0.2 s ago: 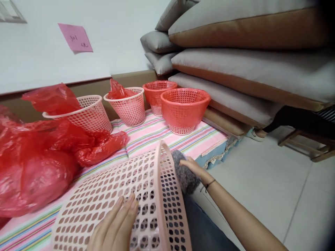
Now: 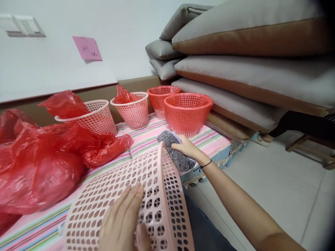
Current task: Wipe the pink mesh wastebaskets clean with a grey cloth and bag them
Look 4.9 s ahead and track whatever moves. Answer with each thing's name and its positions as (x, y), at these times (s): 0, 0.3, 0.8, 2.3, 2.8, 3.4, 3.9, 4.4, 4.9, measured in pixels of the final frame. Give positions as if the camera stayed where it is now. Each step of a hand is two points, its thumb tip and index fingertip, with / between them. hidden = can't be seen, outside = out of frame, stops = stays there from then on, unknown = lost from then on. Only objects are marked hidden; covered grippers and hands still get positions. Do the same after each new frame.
pink mesh wastebasket: (131, 204) (134, 203) (138, 174) (132, 163) (128, 157) (131, 160) (115, 169) (116, 161) (118, 146)
grey cloth with purple trim: (177, 151) (166, 148) (177, 188) (162, 168) (152, 154) (163, 125) (141, 156) (151, 146) (172, 122)
left hand: (140, 215)/(145, 188) (143, 179)/(148, 162) (148, 137)/(152, 142) (112, 177)/(112, 170) (128, 173)/(126, 181) (113, 164)/(115, 178) (83, 157)/(87, 157) (121, 181)/(103, 191) (81, 150)/(79, 160)
right hand: (172, 147)/(171, 145) (171, 157)/(171, 157) (183, 202)/(169, 195) (168, 183)/(154, 166) (165, 169)/(148, 150) (161, 121)/(161, 124) (142, 159)/(141, 159) (155, 148)/(150, 144) (173, 117)/(173, 114)

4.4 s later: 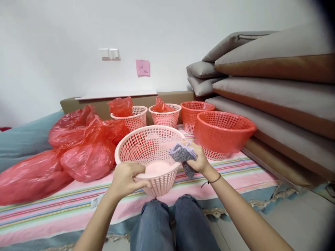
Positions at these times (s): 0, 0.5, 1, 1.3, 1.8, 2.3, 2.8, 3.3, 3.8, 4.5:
pink mesh wastebasket: (152, 159) (155, 147) (169, 148) (171, 142) (171, 145) (169, 142) (169, 143) (169, 140) (168, 140) hidden
grey cloth with purple trim: (183, 155) (205, 136) (207, 117) (191, 121) (176, 141) (175, 138) (181, 142) (164, 139) (166, 139) (171, 141)
left hand: (154, 178)/(138, 181) (130, 142)/(126, 149) (135, 132)/(133, 145) (154, 151)/(157, 158) (157, 156)/(159, 162) (157, 153)/(160, 154) (155, 155)/(163, 160) (157, 155)/(162, 163) (160, 154)/(165, 163) unknown
right hand: (186, 158)/(182, 152) (208, 132)/(207, 128) (201, 120)/(206, 113) (192, 128)/(192, 117) (174, 145)/(173, 137) (179, 142)/(176, 137) (181, 141)/(184, 135) (163, 145)/(164, 136) (165, 144)/(166, 137) (170, 142)/(172, 138)

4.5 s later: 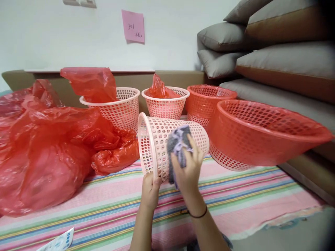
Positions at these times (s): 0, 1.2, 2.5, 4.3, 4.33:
grey cloth with purple trim: (178, 149) (203, 150) (204, 151) (211, 155) (210, 154)
right hand: (176, 153)/(179, 143) (200, 147)/(203, 143) (200, 149)/(202, 144) (210, 152)/(213, 147) (210, 152)/(213, 147)

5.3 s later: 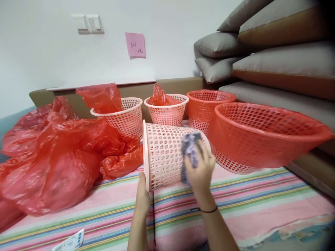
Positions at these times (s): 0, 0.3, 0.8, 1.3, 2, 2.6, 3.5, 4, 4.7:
grey cloth with purple trim: (191, 153) (199, 153) (196, 156) (205, 155) (203, 154) (202, 155) (207, 156) (186, 152) (171, 155)
right hand: (188, 158)/(192, 146) (195, 155)/(199, 147) (192, 155)/(197, 144) (202, 153)/(208, 146) (199, 151)/(203, 144) (198, 153)/(203, 144) (204, 151)/(207, 145) (184, 156)/(188, 144) (171, 163)/(171, 150)

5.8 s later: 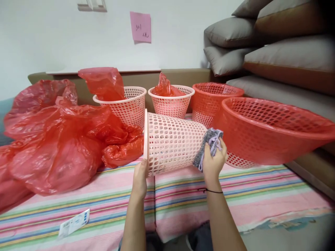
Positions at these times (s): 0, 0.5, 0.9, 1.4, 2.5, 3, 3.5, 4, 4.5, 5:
grey cloth with purple trim: (208, 146) (159, 148) (210, 148) (159, 150) (206, 146) (155, 147) (208, 145) (170, 145) (178, 144) (195, 146)
left hand: (145, 157)/(158, 158) (144, 157)/(155, 159) (145, 159)/(158, 160) (143, 156)/(155, 154) (146, 155)/(156, 164) (143, 163)/(149, 180) (144, 164)/(158, 172) (145, 162)/(155, 175) (145, 162)/(158, 174) (145, 161)/(158, 172)
right hand: (206, 143)/(209, 138) (155, 161)/(155, 145) (209, 145)/(213, 140) (150, 165)/(153, 147) (206, 144)/(208, 139) (149, 161)/(149, 143) (208, 144)/(211, 137) (169, 152)/(170, 137) (174, 151)/(175, 139) (193, 147)/(198, 135)

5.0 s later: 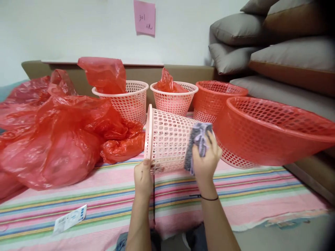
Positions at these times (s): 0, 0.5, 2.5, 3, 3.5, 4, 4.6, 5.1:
grey cloth with purple trim: (198, 144) (213, 147) (163, 149) (198, 147) (211, 145) (163, 148) (199, 144) (201, 144)
left hand: (147, 157)/(159, 170) (147, 158)/(159, 167) (156, 169)/(155, 178) (158, 169)/(158, 179) (160, 170)/(160, 179) unknown
right hand: (197, 145)/(202, 133) (213, 146)/(216, 140) (162, 156)/(160, 138) (197, 145)/(199, 135) (208, 143)/(212, 136) (161, 156)/(160, 138) (196, 145)/(199, 133) (199, 144)/(201, 133)

